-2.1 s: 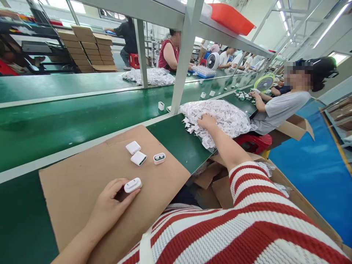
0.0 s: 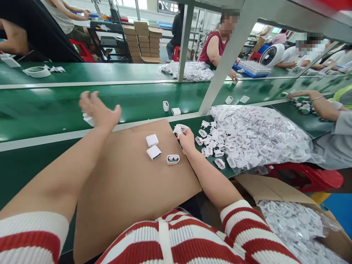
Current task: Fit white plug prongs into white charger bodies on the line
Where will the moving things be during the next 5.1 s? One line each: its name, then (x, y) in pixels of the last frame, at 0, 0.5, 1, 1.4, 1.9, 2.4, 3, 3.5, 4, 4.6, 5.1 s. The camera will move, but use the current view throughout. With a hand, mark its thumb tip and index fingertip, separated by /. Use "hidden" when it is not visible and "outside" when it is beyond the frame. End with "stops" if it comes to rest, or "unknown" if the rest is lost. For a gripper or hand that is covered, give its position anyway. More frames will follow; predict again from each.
white charger body: (166, 106) (158, 104) (128, 167) (119, 185) (110, 189) (120, 178) (1, 150) stops
white charger body: (176, 111) (176, 111) (176, 111) (176, 111) (176, 111) (176, 111) (176, 111) (123, 120) (137, 178) (142, 176) (141, 180)
white plug prong cap: (178, 131) (176, 130) (147, 150) (93, 198) (99, 194) (93, 192) (76, 128) stops
white plug prong cap: hidden hidden hidden hidden hidden hidden (193, 131) (172, 144) (121, 185) (98, 194) (113, 188)
left hand: (123, 101)/(106, 101) (163, 107)/(158, 108) (138, 170)/(141, 161) (144, 178)/(146, 173) (144, 178)/(144, 177) (141, 172)/(141, 168) (121, 114)/(102, 108) (135, 116)/(127, 111) (148, 179)/(146, 164) (147, 186)/(140, 167) (146, 189)/(147, 170)
right hand: (177, 131)/(178, 126) (175, 132)/(177, 127) (165, 143)/(165, 139) (151, 172)/(140, 171) (152, 170)/(145, 174) (161, 153)/(156, 143) (196, 130)/(196, 126) (180, 135)/(182, 131) (154, 167)/(150, 161) (144, 169)/(146, 161) (150, 168)/(151, 161)

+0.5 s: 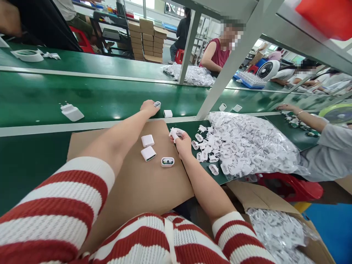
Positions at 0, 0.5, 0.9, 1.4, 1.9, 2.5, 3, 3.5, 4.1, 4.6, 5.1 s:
white charger body: (157, 105) (121, 168) (109, 186) (98, 191) (110, 180) outside stops
white charger body: (168, 114) (168, 114) (168, 114) (168, 114) (168, 114) (168, 114) (120, 118) (128, 180) (134, 177) (132, 182) (126, 183)
white plug prong cap: (174, 133) (143, 152) (77, 201) (84, 196) (79, 195) (68, 122) stops
white plug prong cap: hidden hidden hidden hidden hidden (190, 135) (170, 147) (111, 188) (84, 197) (101, 190) (88, 200)
left hand: (162, 109)/(156, 109) (131, 171)/(134, 162) (136, 180)/(138, 174) (135, 180)/(136, 179) (133, 174)/(133, 169) (118, 111)/(98, 102) (133, 114)/(124, 108) (140, 181)/(139, 165) (138, 189)/(133, 169) (137, 192)/(140, 171) (137, 186)/(132, 184)
right hand: (172, 134)/(174, 130) (161, 145)/(162, 141) (144, 174)/(132, 172) (145, 172)/(137, 175) (156, 155)/(151, 144) (194, 134)/(193, 131) (177, 139)/(179, 134) (147, 169)/(144, 162) (137, 171)/(140, 163) (144, 170)/(145, 162) (139, 178)/(130, 176)

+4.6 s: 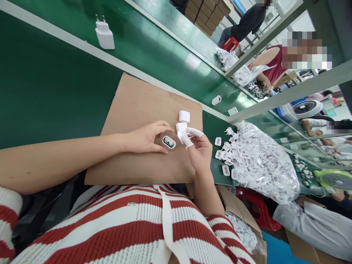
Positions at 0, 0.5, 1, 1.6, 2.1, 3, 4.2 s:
white charger body: (169, 142) (165, 140) (162, 139) (180, 141) (173, 71) outside outside
white charger body: (217, 100) (217, 100) (217, 100) (217, 100) (217, 100) (200, 111) (174, 143)
white plug prong cap: (181, 136) (154, 134) (148, 130) (186, 140) (173, 65) hidden hidden
white plug prong cap: hidden hidden hidden hidden (217, 137) (213, 137) (175, 140)
left hand: (170, 152)/(174, 136) (170, 148)/(164, 143) (170, 147)/(165, 144) (173, 146)/(168, 141) (173, 81)/(163, 72) (189, 115)/(187, 108) (175, 148)/(171, 146)
right hand: (184, 137)/(186, 131) (175, 142)/(169, 136) (175, 142)/(168, 137) (183, 145)/(185, 131) (219, 143)/(216, 138) (216, 139)/(216, 133) (183, 147)/(178, 147)

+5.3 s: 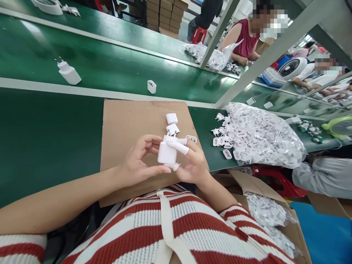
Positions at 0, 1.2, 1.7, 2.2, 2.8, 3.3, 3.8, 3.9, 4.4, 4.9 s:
white charger body: (167, 153) hidden (80, 76) (80, 76) (80, 76) (80, 76) hidden hidden hidden hidden
white charger body: (152, 87) (152, 87) (133, 78) (160, 143) (153, 149) (155, 149) (140, 93) (137, 85) (28, 65) (28, 65)
white plug prong cap: (170, 139) hidden (74, 67) (74, 67) (74, 67) (74, 67) hidden hidden hidden hidden
white plug prong cap: hidden (220, 119) (230, 102) (194, 133) (149, 150) (157, 148) (136, 89) (133, 81) outside outside
white plug prong cap: hidden hidden hidden hidden hidden hidden hidden (217, 131) (215, 129) (202, 143)
right hand: (173, 162)/(169, 144) (212, 120)/(214, 116) (208, 107)/(207, 105) (189, 129)/(186, 127) (164, 148)/(158, 145) (163, 150)/(162, 141) (210, 144)/(213, 138) (210, 138)/(209, 133) (214, 134)/(212, 128) (204, 141)/(207, 130)

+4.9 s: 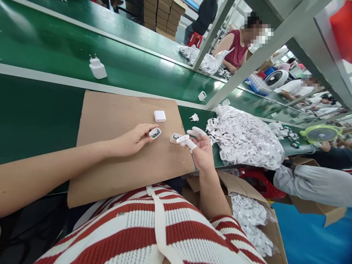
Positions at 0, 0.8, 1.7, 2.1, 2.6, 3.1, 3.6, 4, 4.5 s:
white charger body: (155, 133) (141, 139) (130, 139) (129, 138) (126, 139) (141, 120) (123, 63) stops
white charger body: (202, 95) (202, 95) (202, 95) (202, 95) (202, 95) (202, 95) (202, 95) (151, 87) (139, 129)
white plug prong cap: (183, 139) (127, 134) (124, 137) (128, 137) (133, 137) (141, 116) (118, 62) stops
white plug prong cap: (194, 117) (194, 117) (194, 117) (194, 117) (194, 117) (190, 118) (187, 120) (182, 121) (174, 122)
left hand: (153, 138)/(160, 127) (148, 144)/(152, 141) (148, 144)/(150, 143) (148, 144)/(150, 143) (148, 144)/(148, 144) (148, 124)/(146, 118) (135, 77)/(120, 59) (159, 87)/(153, 83) (143, 133)/(147, 124)
right hand: (189, 139)/(193, 130) (154, 137)/(152, 128) (153, 139)/(147, 136) (155, 139)/(151, 141) (156, 138)/(155, 141) (184, 119)/(183, 110) (187, 120)/(187, 117) (188, 115)/(183, 116) (174, 123)/(174, 119)

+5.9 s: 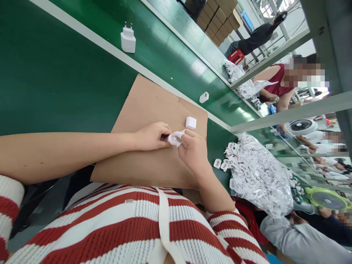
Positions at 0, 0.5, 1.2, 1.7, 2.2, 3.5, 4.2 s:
white charger body: (171, 139) (170, 139) (168, 138) (168, 138) (174, 122) (148, 38) (148, 38)
white charger body: (204, 97) (204, 97) (204, 97) (204, 97) (204, 97) (172, 65) (175, 143)
white plug prong cap: (174, 138) (173, 137) (166, 137) (170, 138) (176, 117) (149, 27) (149, 27)
white plug prong cap: hidden hidden hidden hidden hidden (215, 158) (194, 145)
left hand: (175, 145)/(172, 143) (172, 144)/(171, 143) (172, 145)/(172, 143) (173, 144)/(170, 143) (173, 125)/(171, 118) (186, 73)/(183, 66) (179, 152)/(178, 144)
right hand: (183, 142)/(176, 142) (183, 142)/(177, 143) (179, 139)/(177, 135) (180, 141)/(175, 136) (208, 161)/(215, 151) (220, 155)/(215, 150) (195, 149)/(195, 142)

